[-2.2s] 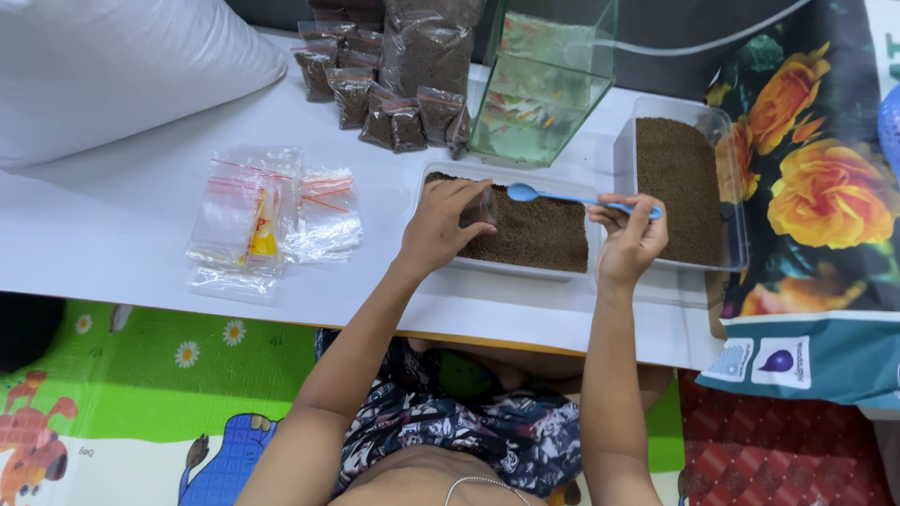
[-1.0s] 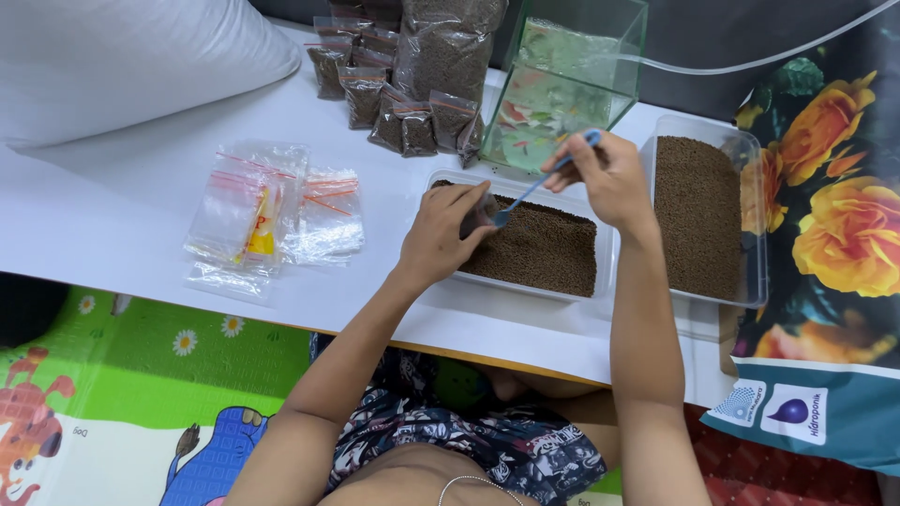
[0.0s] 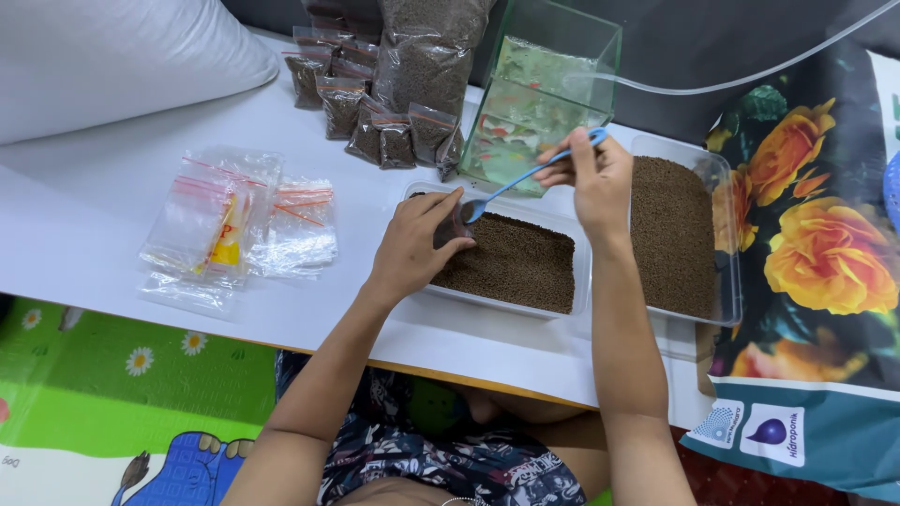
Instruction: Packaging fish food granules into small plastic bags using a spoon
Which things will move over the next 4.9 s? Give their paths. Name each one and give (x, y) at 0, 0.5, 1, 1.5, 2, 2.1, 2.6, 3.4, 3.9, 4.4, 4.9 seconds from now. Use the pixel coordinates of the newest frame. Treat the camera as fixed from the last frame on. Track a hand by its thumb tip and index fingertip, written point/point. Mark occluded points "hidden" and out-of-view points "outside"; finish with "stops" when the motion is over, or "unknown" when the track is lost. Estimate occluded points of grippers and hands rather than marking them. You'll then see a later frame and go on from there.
blue plastic spoon: (533, 171) (505, 234) (544, 180) (520, 231) (539, 181) (564, 175) (517, 218) (513, 214) (544, 185) (506, 232) (547, 182)
left hand: (469, 241)/(462, 191) (469, 241)/(465, 194) (472, 246)/(470, 197) (473, 247)/(470, 197) (472, 250)/(472, 199) (477, 254)/(471, 202) stops
right hand: (578, 127)/(557, 150) (507, 193)/(501, 213) (579, 140)/(566, 158) (523, 184)/(518, 206) (579, 136)/(564, 157) (600, 130)/(583, 147) (526, 171)/(520, 192) (528, 171)/(519, 197) (584, 138)/(571, 157) (506, 190)/(501, 214) (588, 136)/(570, 158)

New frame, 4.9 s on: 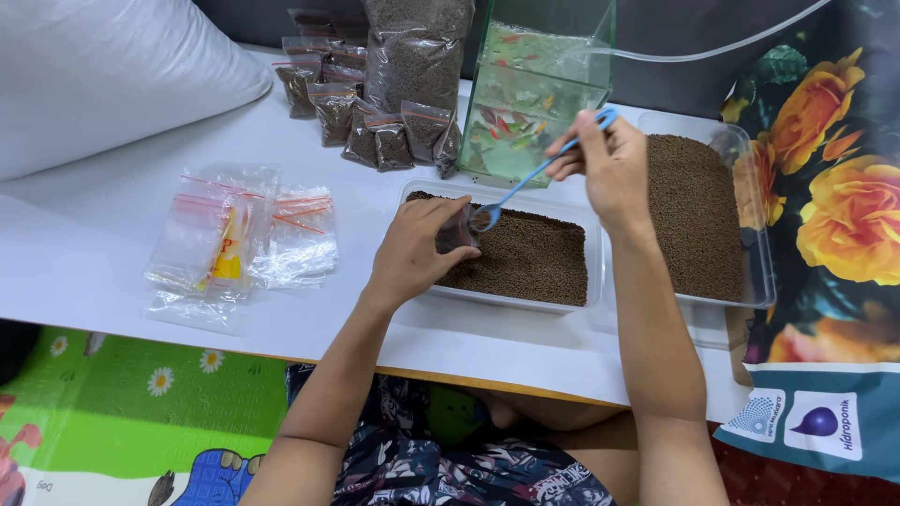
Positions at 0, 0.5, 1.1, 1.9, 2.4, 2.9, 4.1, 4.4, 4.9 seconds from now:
blue plastic spoon: (543, 166) (514, 224) (530, 174) (532, 196) (521, 174) (513, 223) (518, 202) (535, 194) (522, 204)
small clear zip bag: (457, 231) (455, 230) (456, 231) (456, 230) (457, 231) (458, 231) (477, 220) (507, 178) (497, 196)
left hand: (472, 251)/(470, 199) (472, 251)/(471, 199) (469, 251)/(469, 199) (468, 251)/(470, 200) (470, 251)/(470, 201) (472, 249)/(471, 200) (492, 242)/(497, 198) (522, 192)/(533, 148) (510, 211)/(519, 161)
right hand: (582, 112)/(566, 138) (508, 181)/(503, 206) (562, 120)/(547, 144) (544, 140)/(534, 163) (549, 128)/(535, 151) (510, 179)/(506, 202) (520, 155)/(517, 180) (542, 139)/(538, 166) (526, 157)/(524, 179)

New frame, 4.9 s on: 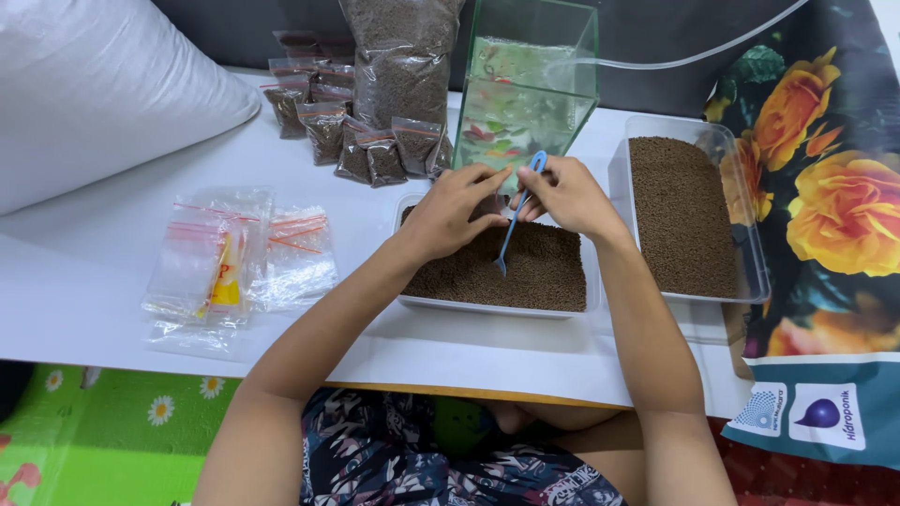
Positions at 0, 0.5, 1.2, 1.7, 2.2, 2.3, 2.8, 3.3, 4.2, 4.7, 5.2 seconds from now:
blue plastic spoon: (516, 214) (577, 162) (515, 196) (552, 190) (577, 153) (594, 151) (525, 222) (571, 166) (539, 210) (567, 170) (535, 213)
small clear zip bag: (491, 207) (480, 213) (462, 193) (469, 207) (475, 213) (472, 211) (479, 228) (476, 235) stops
left hand: (505, 221)/(511, 171) (498, 234)/(505, 180) (488, 186)/(485, 149) (498, 235)/(495, 178) (498, 238)/(496, 183) (498, 236)/(497, 179) (498, 254)/(502, 204) (495, 253)/(504, 201) (493, 253)/(493, 217) stops
right hand: (518, 168)/(516, 189) (625, 104)/(603, 130) (525, 154)/(516, 178) (571, 129)/(565, 155) (629, 99)/(605, 126) (649, 92)/(622, 121) (524, 181)/(522, 205) (612, 109)/(599, 136) (544, 158)/(539, 183) (598, 113)/(584, 144) (538, 164)/(535, 189)

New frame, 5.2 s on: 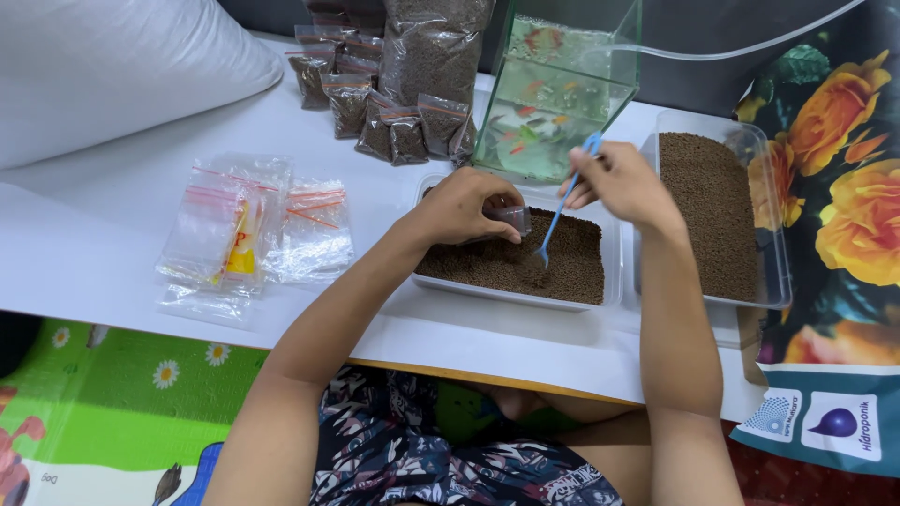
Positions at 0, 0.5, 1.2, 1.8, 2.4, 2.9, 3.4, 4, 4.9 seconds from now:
blue plastic spoon: (564, 201) (612, 156) (593, 175) (549, 215) (587, 161) (551, 205) (583, 165) (558, 203) (553, 210)
right hand: (573, 150)/(566, 176) (656, 100)/(631, 132) (628, 114)/(609, 144) (548, 170)/(546, 198) (623, 105)/(605, 137) (558, 157)/(552, 184) (619, 110)/(599, 140) (562, 157)/(556, 181) (557, 165)/(552, 190)

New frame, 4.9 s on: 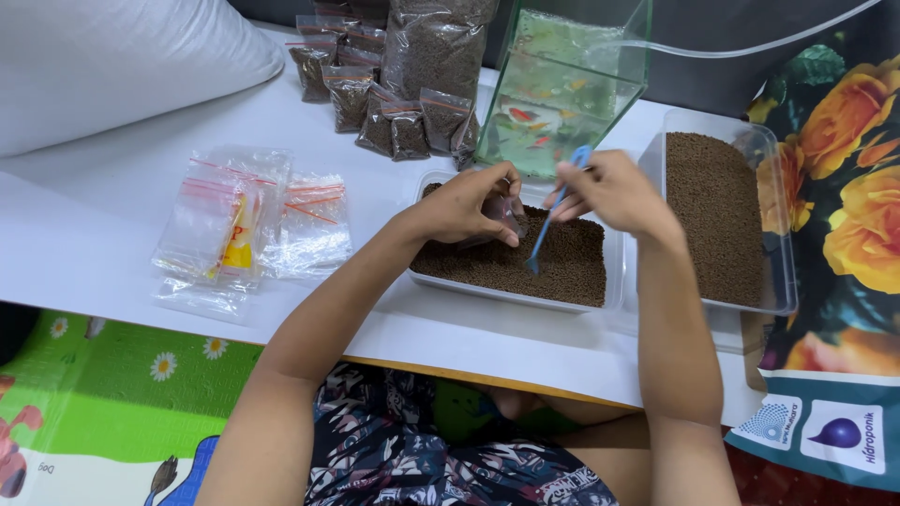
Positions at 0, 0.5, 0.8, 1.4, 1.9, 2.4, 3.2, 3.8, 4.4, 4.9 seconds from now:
blue plastic spoon: (554, 209) (599, 179) (602, 161) (537, 219) (608, 159) (543, 214) (604, 157) (549, 184) (588, 161) (545, 213)
right hand: (560, 164)/(554, 189) (635, 116)/(620, 144) (647, 107)/(624, 138) (538, 178)/(532, 201) (659, 103)/(634, 133) (545, 170)/(543, 194) (661, 99)/(638, 128) (556, 152)/(545, 178) (633, 108)/(610, 138) (547, 168)/(543, 198)

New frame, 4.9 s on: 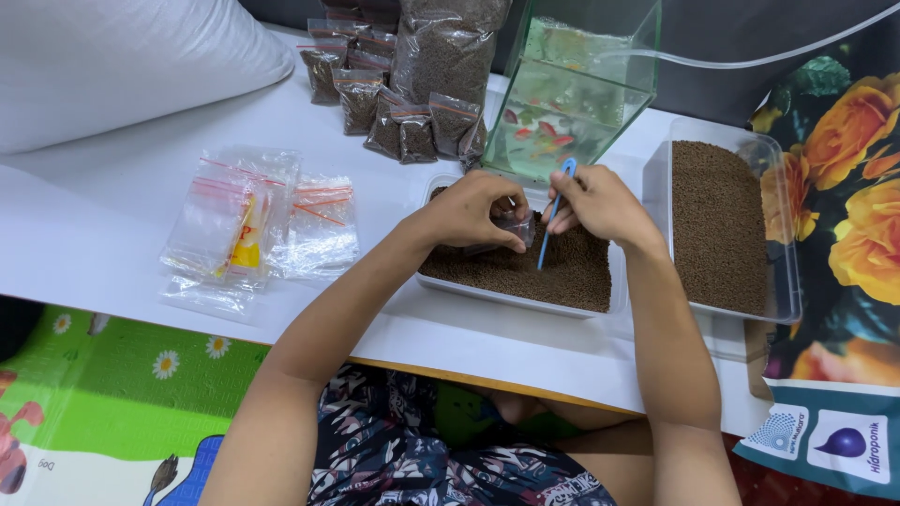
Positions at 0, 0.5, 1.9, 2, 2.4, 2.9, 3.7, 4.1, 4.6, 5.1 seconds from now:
blue plastic spoon: (553, 218) (602, 171) (556, 198) (544, 216) (589, 185) (631, 157) (617, 169) (621, 171) (588, 189) (617, 165)
small clear zip bag: (509, 229) (512, 232) (512, 206) (507, 193) (496, 216) (506, 227) stops
left hand: (523, 253)/(521, 217) (521, 256)/(520, 222) (529, 198)/(530, 160) (516, 180)/(524, 151) (515, 225)/(521, 180) (520, 243)/(522, 202) (528, 253)/(528, 209) (527, 248)/(525, 207) stops
right hand: (555, 173)/(550, 202) (647, 114)/(624, 147) (571, 155)/(558, 183) (548, 176)/(540, 202) (626, 124)/(609, 150) (697, 104)/(663, 131) (672, 111)/(644, 138) (671, 112)/(642, 140) (620, 129)/(600, 157) (673, 109)/(641, 137)

